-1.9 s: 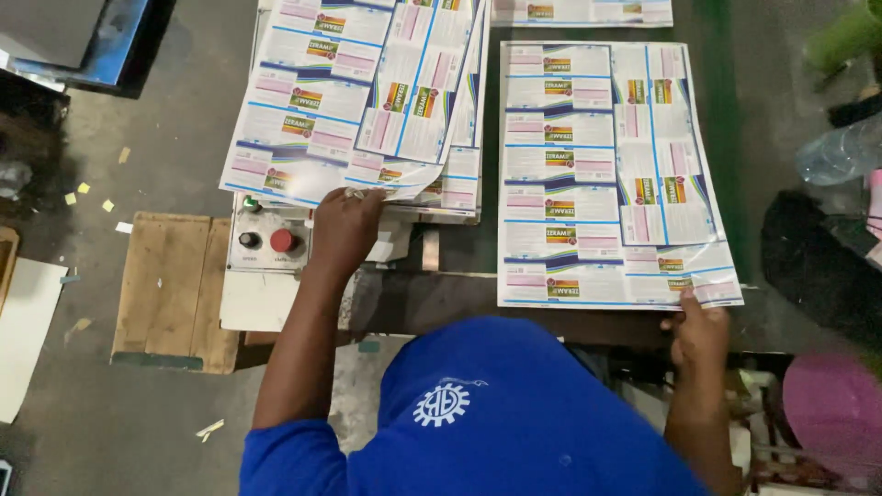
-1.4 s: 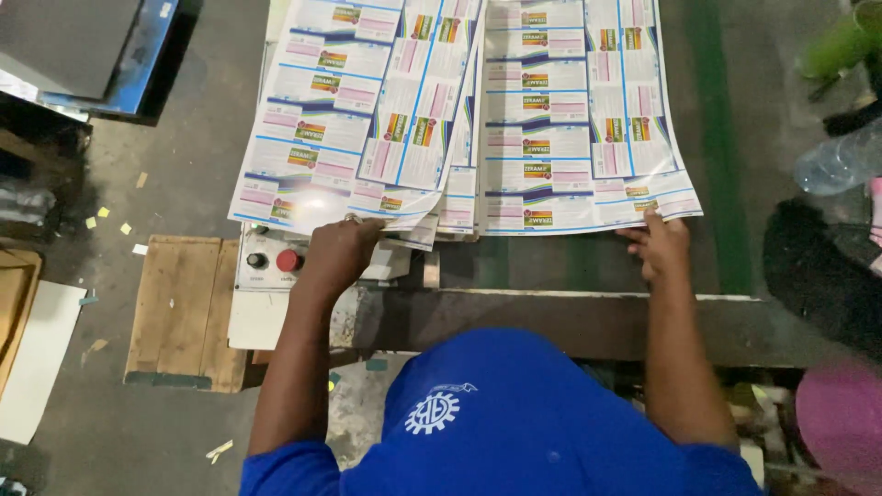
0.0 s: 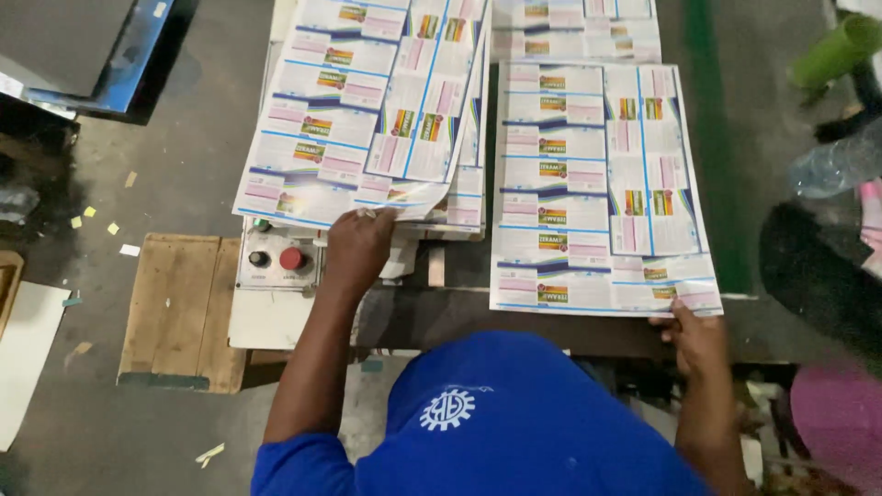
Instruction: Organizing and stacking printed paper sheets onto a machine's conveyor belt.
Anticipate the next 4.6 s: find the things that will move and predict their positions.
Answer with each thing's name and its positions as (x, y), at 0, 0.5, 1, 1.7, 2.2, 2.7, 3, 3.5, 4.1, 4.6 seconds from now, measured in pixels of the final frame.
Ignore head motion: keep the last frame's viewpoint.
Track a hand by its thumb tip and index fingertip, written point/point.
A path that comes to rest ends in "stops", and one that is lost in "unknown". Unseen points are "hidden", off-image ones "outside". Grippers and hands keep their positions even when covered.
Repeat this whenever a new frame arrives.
printed paper sheet: (599, 186) (604, 138) (611, 77) (611, 77) hidden hidden hidden hidden hidden hidden
printed paper sheet: (365, 103) (393, 114) (428, 131) (585, 189) (626, 164) (672, 86) (672, 86) (672, 86) hidden hidden
printed paper sheet: hidden hidden (338, 144) (338, 144) (421, 113) (418, 110) (493, 112) (574, 160) (635, 175) (639, 81)
printed paper sheet: hidden hidden hidden hidden hidden (404, 121) (404, 121) (404, 121) (462, 110) (435, 100)
left hand: (390, 223)/(392, 217) (393, 236)/(399, 228) (464, 254)/(473, 236) (397, 266)/(402, 232) (405, 235)/(406, 232) (363, 209)/(362, 200) (461, 237)/(474, 215) (444, 265)/(441, 236) (392, 226)/(393, 221) (378, 238)/(380, 224)
right hand: (675, 300)/(673, 291) (664, 239)/(661, 232) (571, 269)/(566, 253) (676, 281)/(672, 274) (677, 289)/(674, 282) (671, 232)/(678, 224) (574, 258)/(570, 242) (646, 267)/(644, 258) (682, 296)/(683, 284) (647, 257)/(654, 243)

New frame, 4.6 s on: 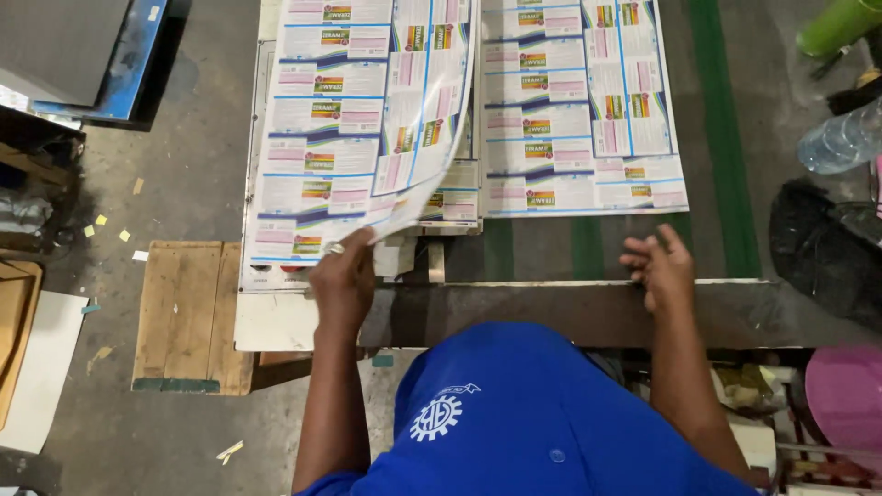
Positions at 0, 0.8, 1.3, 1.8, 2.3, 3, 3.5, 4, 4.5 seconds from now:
printed paper sheet: (361, 121) (424, 147) (510, 149) (590, 146) (631, 30) (631, 30) hidden hidden hidden
printed paper sheet: hidden (308, 131) (308, 131) (308, 131) (381, 84) (563, 148) (621, 146) (553, 66) (553, 66)
printed paper sheet: hidden hidden hidden hidden (433, 200) (433, 200) (380, 100) (360, 94) (431, 165)
left hand: (365, 243)/(364, 230) (455, 250)/(451, 227) (420, 241)/(410, 211) (396, 230)/(390, 210) (374, 212)/(376, 205) (448, 231)/(447, 215) (388, 202)/(392, 194) (364, 196)/(360, 191) (520, 289)/(517, 270)
right hand: (649, 239)/(657, 223) (569, 245)/(554, 240) (618, 226)/(616, 222) (660, 252)/(659, 245) (626, 184)/(631, 173) (625, 256)/(624, 243) (664, 258)/(667, 248) (644, 219)/(635, 216) (541, 250)/(533, 254)

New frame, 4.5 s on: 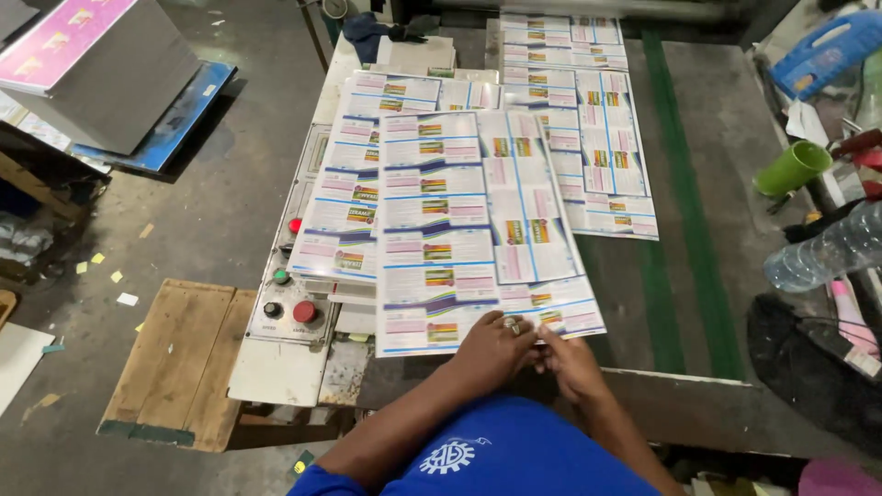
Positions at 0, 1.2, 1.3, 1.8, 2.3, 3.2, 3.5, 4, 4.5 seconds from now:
printed paper sheet: (480, 231) (590, 205) (592, 193) (493, 85) (493, 85) (493, 85) (493, 85) (493, 85) hidden
printed paper sheet: (351, 172) (418, 162) (416, 165) (395, 192) (507, 228) (570, 216) (569, 178) (501, 111) (501, 111)
printed paper sheet: hidden hidden hidden hidden (351, 186) (391, 173) (394, 180) (447, 228) (594, 257)
left hand: (531, 358)/(529, 339) (417, 267)/(417, 265) (413, 263)/(411, 260) (440, 293)/(449, 277) (434, 318)/(440, 300) (388, 278)/(390, 274) (380, 287)/(384, 274) (492, 351)/(493, 330) (393, 287)/(393, 255)
right hand: (544, 328)/(535, 331) (640, 303)/(635, 300) (640, 285)/(632, 284) (554, 325)/(548, 309) (599, 336)/(600, 328) (641, 312)/(638, 306) (625, 277)/(616, 276) (525, 330)/(517, 324) (670, 383)/(671, 371)

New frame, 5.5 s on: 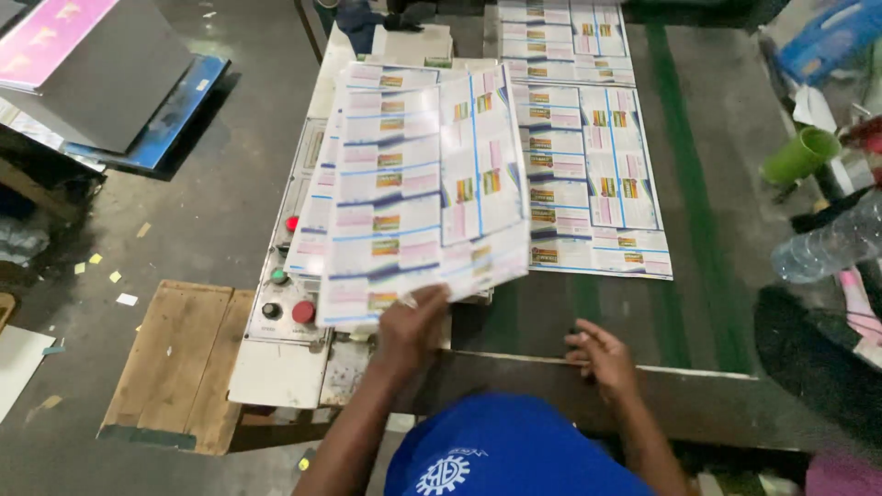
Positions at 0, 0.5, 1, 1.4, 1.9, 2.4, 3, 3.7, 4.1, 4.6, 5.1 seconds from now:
printed paper sheet: (425, 193) (497, 256) (605, 279) (610, 236) (601, 160) (601, 160) (601, 160) (601, 160) (601, 160) hidden hidden
printed paper sheet: (314, 207) (314, 207) (314, 207) (448, 157) (439, 164) (476, 231) (608, 243) (596, 159) stops
printed paper sheet: hidden hidden hidden hidden (465, 264) (465, 264) (415, 176) (413, 151) (463, 201) (584, 224) (608, 255)
printed paper sheet: hidden hidden hidden hidden hidden hidden hidden (366, 120) (366, 120) (366, 120) (446, 115)
left hand: (436, 312)/(445, 292) (489, 342)/(493, 322) (410, 289)/(415, 263) (419, 285)/(422, 280) (402, 269)/(405, 258) (512, 354)/(514, 325) (414, 270)/(414, 263) (388, 253)/(390, 241) (510, 328)/(518, 304) (408, 288)/(408, 252) (403, 250)/(404, 242)
right hand: (585, 338)/(579, 324) (586, 340)/(585, 328) (672, 376)/(671, 369) (646, 358)/(645, 347) (633, 292)/(634, 282) (558, 327)/(549, 321) (676, 375)/(674, 367) (650, 310)/(658, 301) (532, 318)/(523, 310) (663, 337)/(658, 333) (680, 379)/(678, 369)

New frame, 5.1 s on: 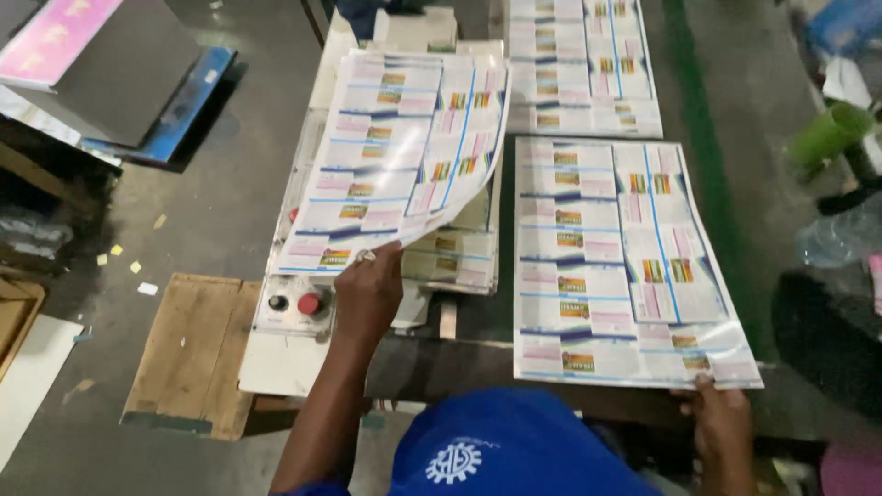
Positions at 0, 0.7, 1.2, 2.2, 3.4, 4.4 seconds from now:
printed paper sheet: (620, 262) (591, 152) (591, 152) hidden hidden hidden
printed paper sheet: (400, 158) (430, 181) (475, 219) (588, 231) (615, 138) hidden
printed paper sheet: hidden hidden (334, 174) (397, 160) (527, 234) (591, 205)
printed paper sheet: hidden hidden hidden hidden (365, 170) (399, 173)
left hand: (398, 255)/(398, 247) (397, 285)/(399, 275) (509, 337)/(515, 314) (401, 264)/(397, 268) (444, 296)/(444, 267) (396, 266)/(400, 261)
right hand: (699, 377)/(697, 365) (644, 285)/(647, 274) (561, 313)/(554, 305) (654, 349)/(651, 342) (625, 323)/(621, 320) (649, 290)/(645, 283)

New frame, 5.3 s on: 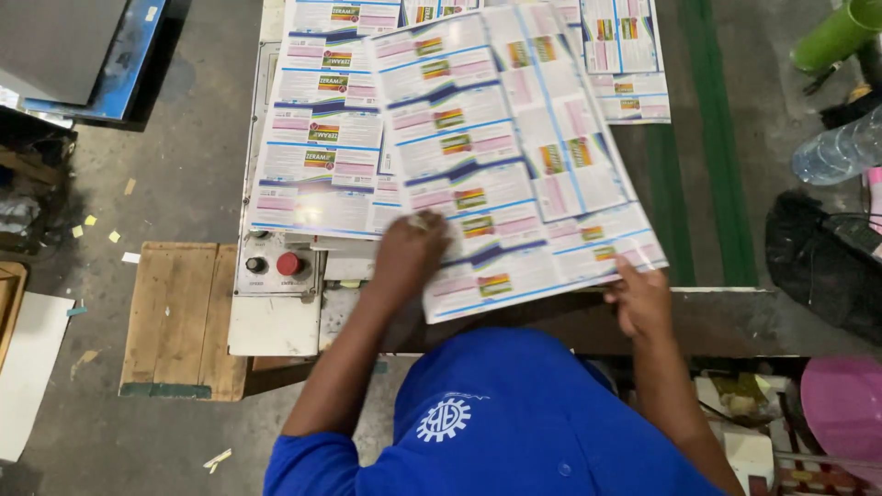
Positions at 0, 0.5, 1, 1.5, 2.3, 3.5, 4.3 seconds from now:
printed paper sheet: (510, 163) (612, 184) (589, 144) (603, 95) (603, 95) hidden hidden
printed paper sheet: (328, 121) (369, 114) (372, 116) (429, 148) (610, 173) (590, 87) (590, 87)
printed paper sheet: hidden hidden hidden (289, 140) (371, 118) (422, 151) (601, 175)
printed paper sheet: hidden hidden hidden hidden hidden (283, 146) (364, 123)
left hand: (446, 244)/(442, 223) (394, 222)/(390, 216) (383, 222)/(386, 214) (490, 265)/(492, 251) (398, 233)/(401, 217) (504, 268)/(507, 247) (390, 236)/(392, 217)
right hand: (618, 259)/(615, 251) (692, 300)/(688, 292) (664, 236)/(661, 230) (556, 270)/(549, 256) (692, 297)/(689, 289) (535, 277)/(525, 262) (692, 292)/(688, 285)

